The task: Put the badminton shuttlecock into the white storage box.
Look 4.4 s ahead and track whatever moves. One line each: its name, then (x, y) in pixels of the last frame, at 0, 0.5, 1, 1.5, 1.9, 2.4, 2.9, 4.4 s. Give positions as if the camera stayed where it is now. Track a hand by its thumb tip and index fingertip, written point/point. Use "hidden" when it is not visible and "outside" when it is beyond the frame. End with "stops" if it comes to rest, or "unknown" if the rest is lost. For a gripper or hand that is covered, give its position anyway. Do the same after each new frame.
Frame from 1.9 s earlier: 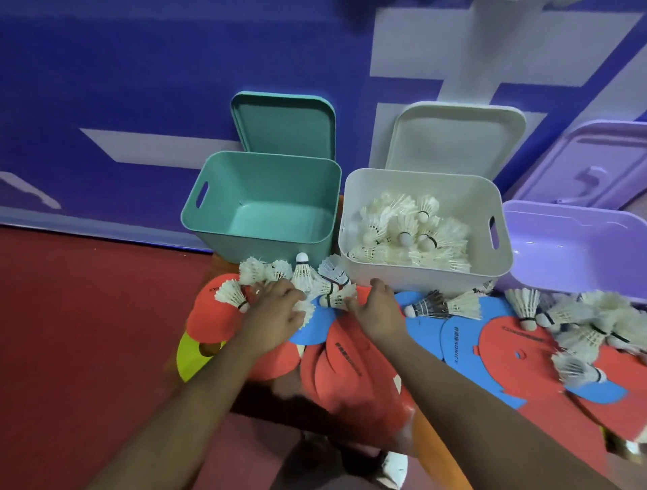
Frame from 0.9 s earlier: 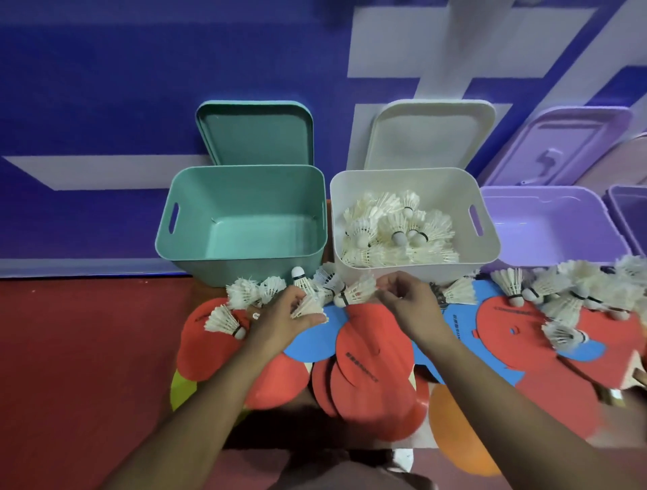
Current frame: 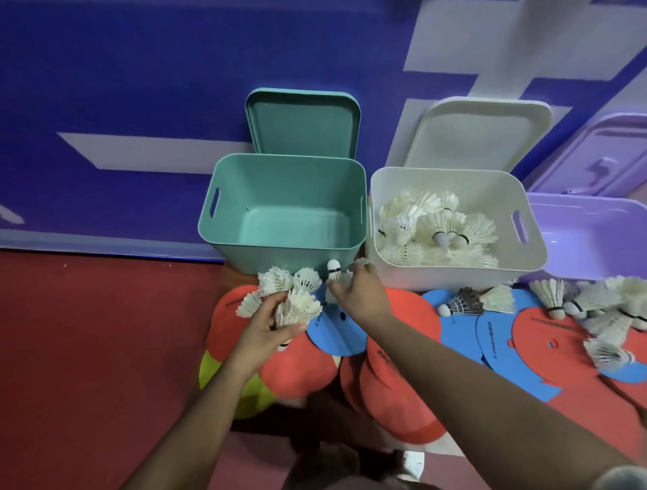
stack of white shuttlecocks: (296, 309) (299, 301) (393, 261) (459, 225) (440, 216) (452, 205) (441, 201) (441, 201)
white shuttlecock with black band: (337, 278) (349, 284) (468, 246) (562, 193) (509, 212) (484, 204) hidden hidden
black feathered shuttlecock: (462, 303) (462, 303) (462, 303) (462, 303) (462, 303) (462, 303) (462, 303) (498, 231)
white shuttlecock: (496, 299) (496, 299) (496, 299) (496, 299) (496, 299) (496, 299) (496, 299) (514, 216)
left hand: (306, 331)/(294, 301) (310, 316)/(298, 287) (414, 283)/(403, 245) (479, 249)/(469, 215) (464, 232)/(460, 198) (456, 217)/(458, 183) (501, 293)/(503, 289) (508, 236)/(487, 226)
right hand: (331, 282)/(345, 275) (342, 280)/(343, 273) (479, 230)/(462, 234) (563, 187)/(556, 175) (500, 224)/(504, 199) (493, 203)/(493, 195) (548, 276)/(545, 273) (533, 225)/(526, 207)

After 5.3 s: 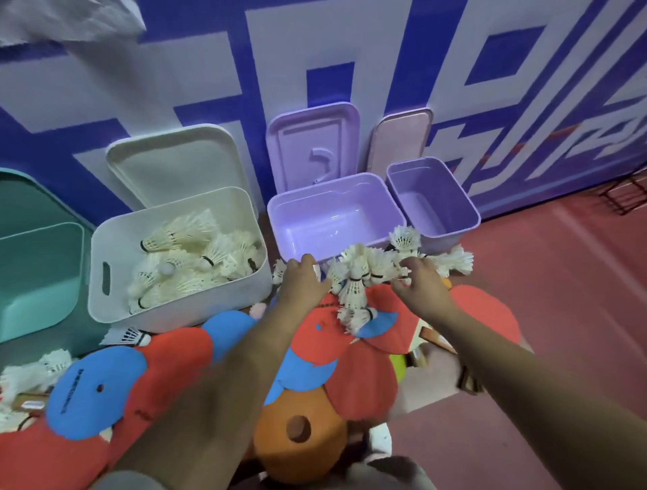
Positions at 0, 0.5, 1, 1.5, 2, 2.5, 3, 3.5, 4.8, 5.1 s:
stack of white shuttlecocks: hidden (317, 275) (316, 286) (357, 290) (312, 307) (310, 315) (349, 290) (360, 278) (196, 260) (213, 272)
white shuttlecock: hidden (366, 259) (385, 240) (371, 272) hidden hidden hidden hidden hidden hidden
white shuttlecock with black band: (357, 319) (357, 319) (357, 319) (357, 319) (350, 316) (352, 270) (354, 272) hidden hidden hidden
left hand: (328, 280)/(314, 265) (326, 287)/(303, 257) (314, 305)/(314, 283) (383, 297)/(358, 274) (340, 318)/(313, 298) (328, 330)/(311, 303) (363, 306)/(348, 281) (377, 297)/(351, 272) (190, 282)/(183, 245) (205, 287)/(202, 268)
right hand: (394, 283)/(402, 266) (371, 271)/(374, 250) (396, 240)/(396, 248) (379, 285)/(379, 292) (362, 319)/(349, 301) (358, 278)/(367, 282) (362, 281)/(356, 264) (415, 259)/(405, 252) (222, 247)/(225, 239) (244, 266)/(233, 267)

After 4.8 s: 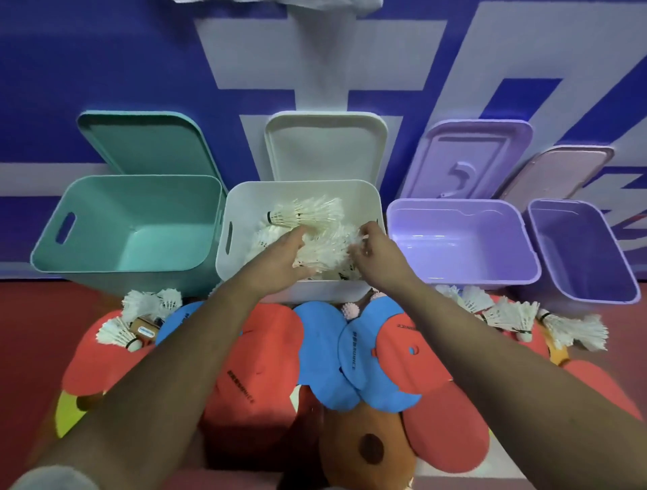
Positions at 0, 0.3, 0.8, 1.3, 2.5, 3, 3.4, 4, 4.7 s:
stack of white shuttlecocks: (326, 251) (327, 263) (341, 272) stops
stack of white shuttlecocks: hidden hidden hidden (433, 310) (458, 329) (445, 354) (389, 330) (368, 329) (418, 317)
white shuttlecock: hidden hidden hidden (467, 329) (504, 331) (458, 337) hidden hidden hidden
white shuttlecock: hidden hidden hidden hidden hidden hidden (434, 320) (421, 294) hidden
left hand: (313, 270)/(314, 231) (317, 276)/(316, 256) (330, 268)/(334, 256) (453, 337)/(428, 300) (464, 345)/(460, 311) (448, 383)/(448, 349) (392, 362)/(387, 325) (367, 358)/(367, 324) (421, 347)/(416, 313)
right hand: (355, 245)/(358, 237) (359, 267)/(346, 264) (389, 265)/(384, 260) (485, 334)/(492, 315) (498, 337)/(507, 325) (482, 364)/(451, 318) (443, 318)/(445, 299) (431, 298)/(432, 307) (468, 309)/(476, 296)

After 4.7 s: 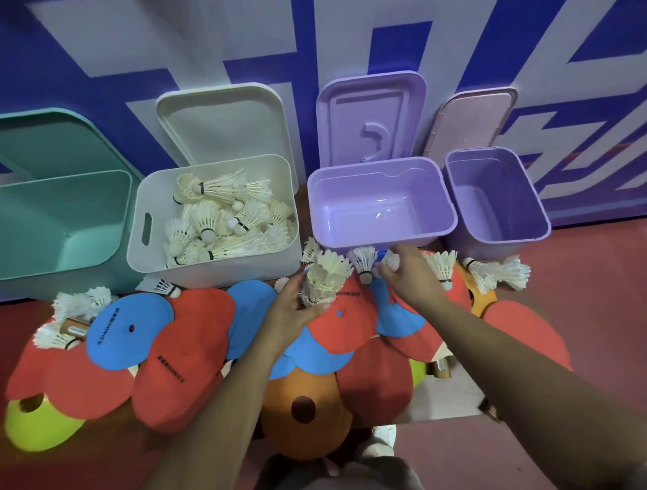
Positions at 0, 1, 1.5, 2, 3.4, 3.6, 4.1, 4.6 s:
stack of white shuttlecocks: (325, 279) (273, 268) (181, 218) (169, 221) (178, 234) stops
white shuttlecock: (388, 263) (300, 221) hidden hidden hidden hidden hidden hidden
stack of white shuttlecocks: hidden hidden hidden hidden (394, 260) (390, 263) (380, 281) (369, 294)
white shuttlecock with black band: hidden hidden hidden hidden (422, 266) (419, 267) (414, 284) (416, 272)
left hand: (329, 307)/(322, 275) (278, 298)/(266, 266) (181, 243)/(168, 234) (166, 246)/(151, 234) (394, 276)/(382, 263) (385, 277)/(378, 266) (376, 295)/(381, 277) (368, 310)/(371, 291)
right hand: (378, 265)/(390, 252) (309, 220)/(317, 221) (181, 212)/(191, 190) (170, 230)/(164, 192) (429, 277)/(438, 261) (429, 275)/(433, 257) (433, 276)/(434, 249) (425, 287)/(422, 276)

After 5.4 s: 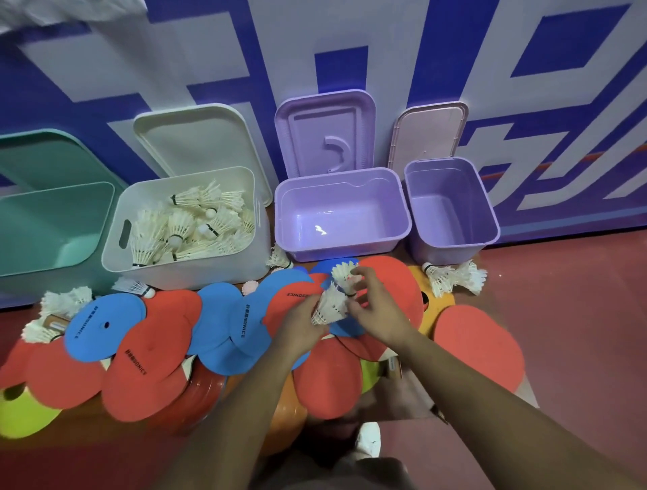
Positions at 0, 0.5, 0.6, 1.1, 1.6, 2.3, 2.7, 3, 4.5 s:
stack of white shuttlecocks: (332, 303) (317, 297) (316, 296) (315, 295) (376, 275) (375, 269) (381, 271) (387, 270) (188, 232)
white shuttlecock: hidden (353, 260) (354, 258) (355, 255) (381, 259) hidden hidden hidden hidden
white shuttlecock: (467, 277) (467, 277) (467, 277) (467, 277) (467, 277) (459, 275) (448, 273) (436, 270) (216, 219)
left hand: (328, 327)/(331, 304) (317, 322)/(315, 293) (316, 322)/(313, 291) (315, 319)/(315, 287) (383, 307)/(378, 281) (382, 298)/(376, 273) (382, 301)/(384, 275) (389, 300)/(389, 273) (187, 259)/(179, 231)
right hand: (349, 301)/(347, 276) (355, 272)/(369, 260) (351, 273)/(365, 261) (350, 270)/(356, 246) (393, 262)/(389, 273) (436, 274)/(460, 276) (452, 281)/(449, 282) (447, 273)/(466, 271) (212, 223)/(222, 234)

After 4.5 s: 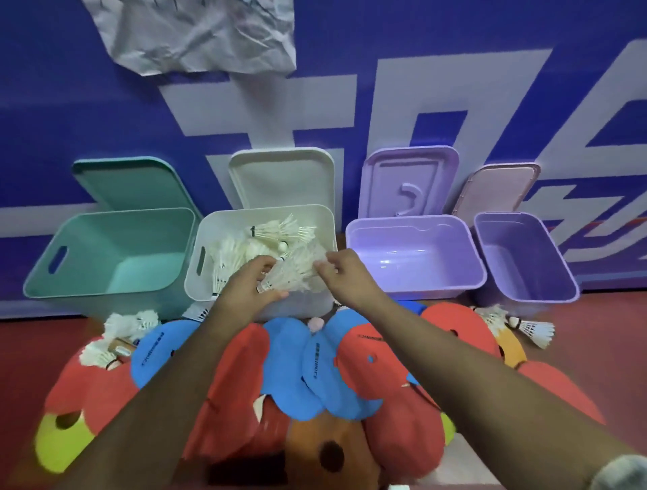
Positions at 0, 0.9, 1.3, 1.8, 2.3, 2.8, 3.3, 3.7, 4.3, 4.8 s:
white shuttlecock: (491, 319) (491, 319) (491, 319) (491, 319) (491, 319) (497, 318) (525, 329) (534, 314) (341, 338) (157, 341)
bluish white shuttlecock with black band: (533, 330) (533, 330) (533, 330) (533, 330) (533, 330) (533, 326) (552, 326) (574, 310) (357, 321) (169, 323)
left hand: (286, 296)/(279, 267) (282, 275)/(285, 251) (288, 268)/(286, 248) (414, 335)/(417, 324) (491, 331)/(483, 296) (494, 326)/(490, 303) (526, 346)/(511, 315) (545, 330)/(511, 308) (352, 363)/(345, 318) (171, 363)/(163, 330)
right hand: (317, 262)/(332, 275) (323, 263)/(325, 267) (330, 270)/(335, 260) (495, 347)/(500, 338) (556, 335)/(566, 336) (543, 332)/(554, 335) (564, 339)/(562, 344) (600, 324)/(594, 327) (367, 327)/(370, 323) (168, 309)/(166, 314)

